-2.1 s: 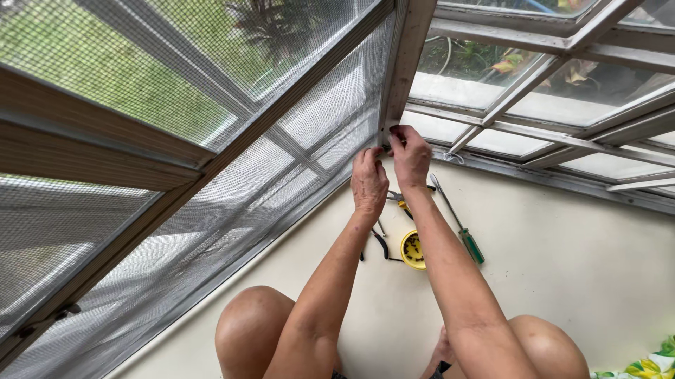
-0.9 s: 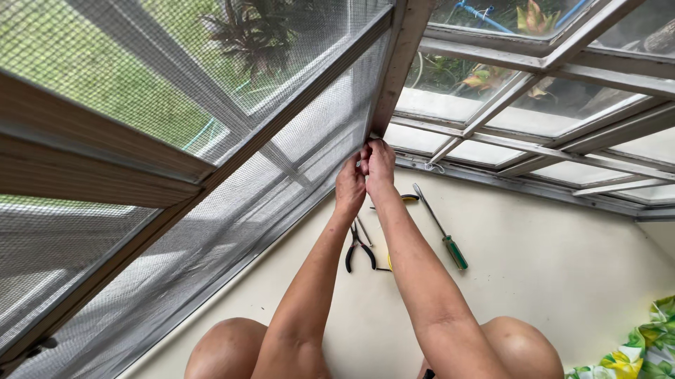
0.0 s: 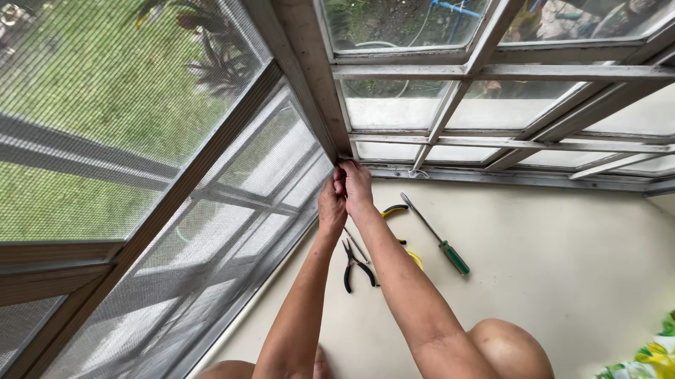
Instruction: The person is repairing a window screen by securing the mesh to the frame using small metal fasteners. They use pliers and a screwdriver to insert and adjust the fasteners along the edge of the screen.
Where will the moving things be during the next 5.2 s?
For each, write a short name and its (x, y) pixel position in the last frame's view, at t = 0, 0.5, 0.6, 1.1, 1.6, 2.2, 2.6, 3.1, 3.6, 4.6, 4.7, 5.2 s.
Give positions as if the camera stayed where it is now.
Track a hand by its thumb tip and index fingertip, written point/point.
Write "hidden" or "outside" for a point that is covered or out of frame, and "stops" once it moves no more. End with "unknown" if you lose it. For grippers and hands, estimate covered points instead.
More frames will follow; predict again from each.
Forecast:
small yellow plastic cup of screws: (413, 261) (413, 261) (413, 261) (413, 261) (413, 261) (413, 261) (413, 261) (413, 261) (400, 262) (384, 246) (380, 244) (377, 240)
left hand: (342, 185)/(340, 175) (340, 187)/(340, 176) (341, 182)/(339, 178) (343, 155)/(337, 167) (342, 158)/(335, 170) (344, 157)/(341, 170) (348, 156)/(342, 169) (346, 159)/(342, 172) (357, 179)/(358, 185) (367, 233)/(377, 230) (363, 233)/(371, 229) (364, 234)/(358, 223)
right hand: (342, 162)/(340, 168) (358, 163)/(357, 167) (360, 158)/(361, 155) (350, 161)/(347, 143) (345, 145)/(336, 151) (372, 157)/(357, 147) (387, 192)/(385, 194) (387, 235)/(391, 236) (412, 258)/(412, 249) (385, 231)/(392, 223) (384, 230)/(392, 224) (372, 251)/(379, 249)

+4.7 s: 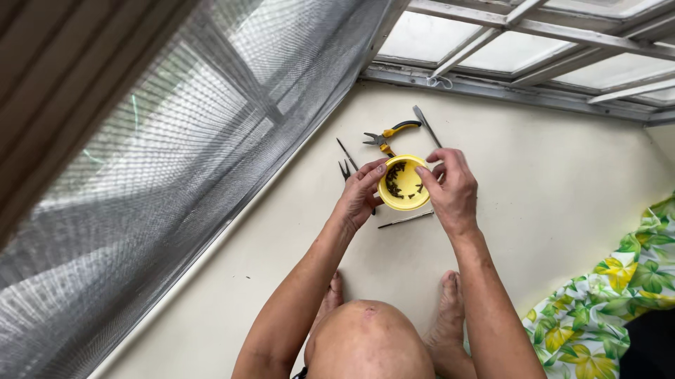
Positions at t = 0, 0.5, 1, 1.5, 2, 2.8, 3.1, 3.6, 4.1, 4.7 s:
left hand: (383, 166)/(389, 160) (386, 168)/(373, 153) (387, 160)/(376, 151) (395, 163)/(386, 153) (403, 172)/(385, 161) (409, 163)/(396, 150) (410, 163)/(395, 150) (416, 173)/(394, 154) (405, 168)/(388, 156) (401, 171)/(382, 159)
right hand: (419, 166)/(430, 158) (390, 188)/(399, 186) (427, 180)/(433, 175) (427, 182)/(429, 175) (398, 194)/(402, 197) (440, 185)/(442, 181) (426, 186)/(429, 182) (406, 191)/(408, 195) (430, 179)/(432, 179) (408, 195)/(409, 193)

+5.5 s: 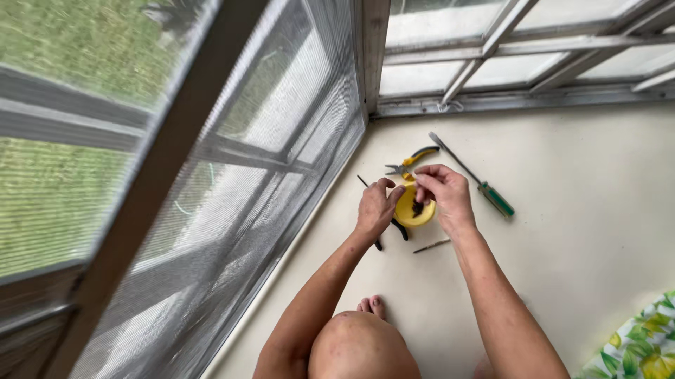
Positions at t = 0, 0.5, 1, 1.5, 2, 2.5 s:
small dark metal screw: (413, 175) (403, 154) (392, 134) (382, 114) (430, 121) (439, 101)
left hand: (400, 189)/(391, 186) (377, 123)/(373, 115) (378, 124)/(374, 110) (372, 124)/(368, 112) (423, 115)/(426, 111) (431, 97)/(435, 98)
right hand: (420, 177)/(417, 174) (374, 99)/(374, 95) (371, 100)/(373, 98) (392, 111)/(390, 117) (441, 115)/(442, 119) (545, 55)/(463, 65)

